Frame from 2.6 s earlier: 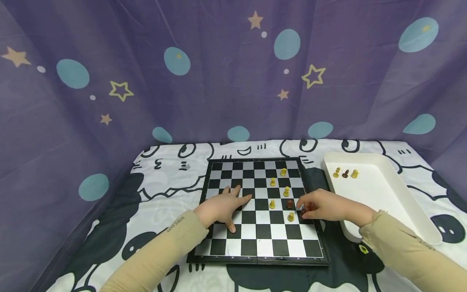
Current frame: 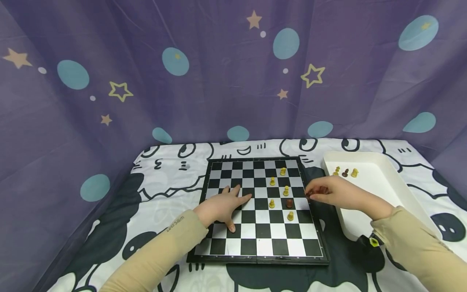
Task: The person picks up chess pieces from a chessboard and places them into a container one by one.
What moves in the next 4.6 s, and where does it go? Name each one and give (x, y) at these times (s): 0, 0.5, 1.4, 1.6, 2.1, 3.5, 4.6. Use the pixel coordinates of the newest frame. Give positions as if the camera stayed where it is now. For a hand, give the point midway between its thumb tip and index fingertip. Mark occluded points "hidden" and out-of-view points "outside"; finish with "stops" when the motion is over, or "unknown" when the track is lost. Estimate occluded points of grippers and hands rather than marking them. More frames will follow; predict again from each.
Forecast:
dark brown chess pawn: (309, 195) (321, 183) (355, 165) (361, 166) (364, 170) (364, 175) (364, 174)
right hand: (302, 196) (315, 185) (351, 164) (355, 164) (358, 169) (361, 172) (351, 166)

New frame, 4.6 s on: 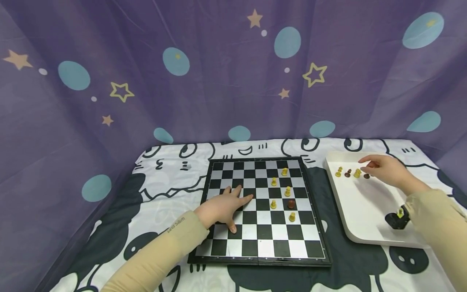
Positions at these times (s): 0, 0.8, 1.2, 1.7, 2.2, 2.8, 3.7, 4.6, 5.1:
short yellow chess piece: (285, 172) (285, 172) (285, 172) (285, 172) (285, 172) (284, 172) (284, 171) (292, 165) (305, 165)
right hand: (354, 166) (322, 165) (304, 162) (290, 163) (281, 169) (278, 171) (278, 171) (286, 163) (299, 164)

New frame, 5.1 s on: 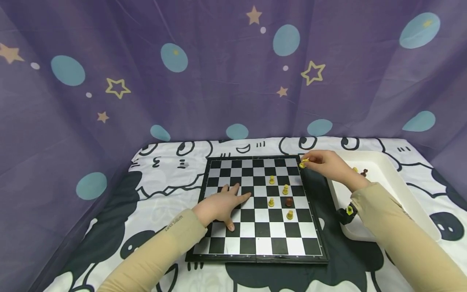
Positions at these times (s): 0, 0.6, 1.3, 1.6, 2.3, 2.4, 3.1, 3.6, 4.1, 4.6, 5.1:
short yellow chess piece: (303, 164) (320, 163) (340, 166) (341, 172) (338, 178) stops
right hand: (297, 163) (314, 163) (334, 167) (335, 172) (332, 177) (331, 177) (331, 178) (332, 176) (325, 174) (311, 176) (295, 177)

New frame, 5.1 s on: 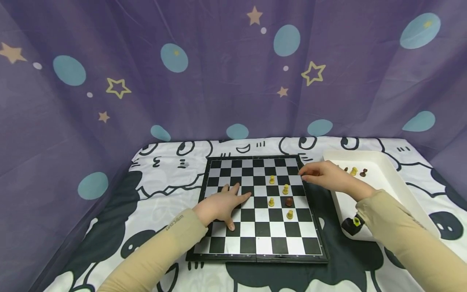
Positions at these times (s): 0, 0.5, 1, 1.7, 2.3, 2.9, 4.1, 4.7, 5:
tall yellow chess piece: (285, 190) (285, 190) (285, 190) (285, 190) (284, 190) (283, 188) (291, 184) (317, 165) (331, 160)
right hand: (295, 177) (281, 180) (278, 184) (278, 188) (278, 189) (277, 185) (285, 181) (312, 161) (327, 157)

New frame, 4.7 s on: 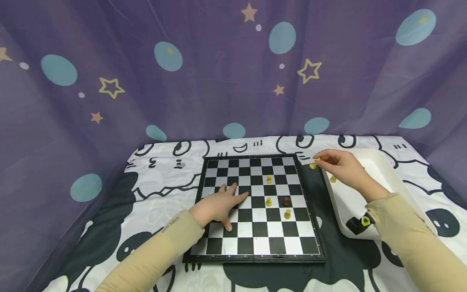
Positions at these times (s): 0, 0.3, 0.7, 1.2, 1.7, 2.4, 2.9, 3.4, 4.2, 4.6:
tall yellow chess piece: (314, 164) (328, 159) (341, 162) (344, 170) (344, 175) stops
right hand: (309, 161) (324, 156) (336, 157) (339, 166) (338, 172) (339, 175) (340, 174) (343, 171) (320, 168) (305, 171)

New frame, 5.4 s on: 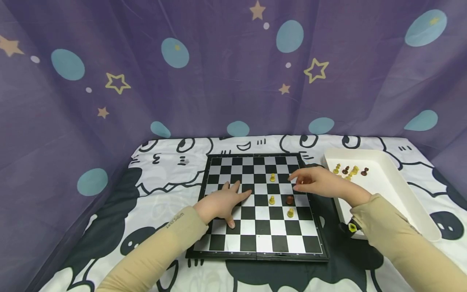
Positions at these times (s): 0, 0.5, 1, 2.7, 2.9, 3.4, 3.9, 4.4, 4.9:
dark brown chess piece: (290, 200) (290, 200) (289, 199) (288, 194) (288, 193) (291, 193) (301, 186) (317, 175) (334, 170)
right hand: (286, 184) (281, 195) (281, 199) (281, 194) (281, 192) (285, 192) (295, 186) (311, 175) (329, 168)

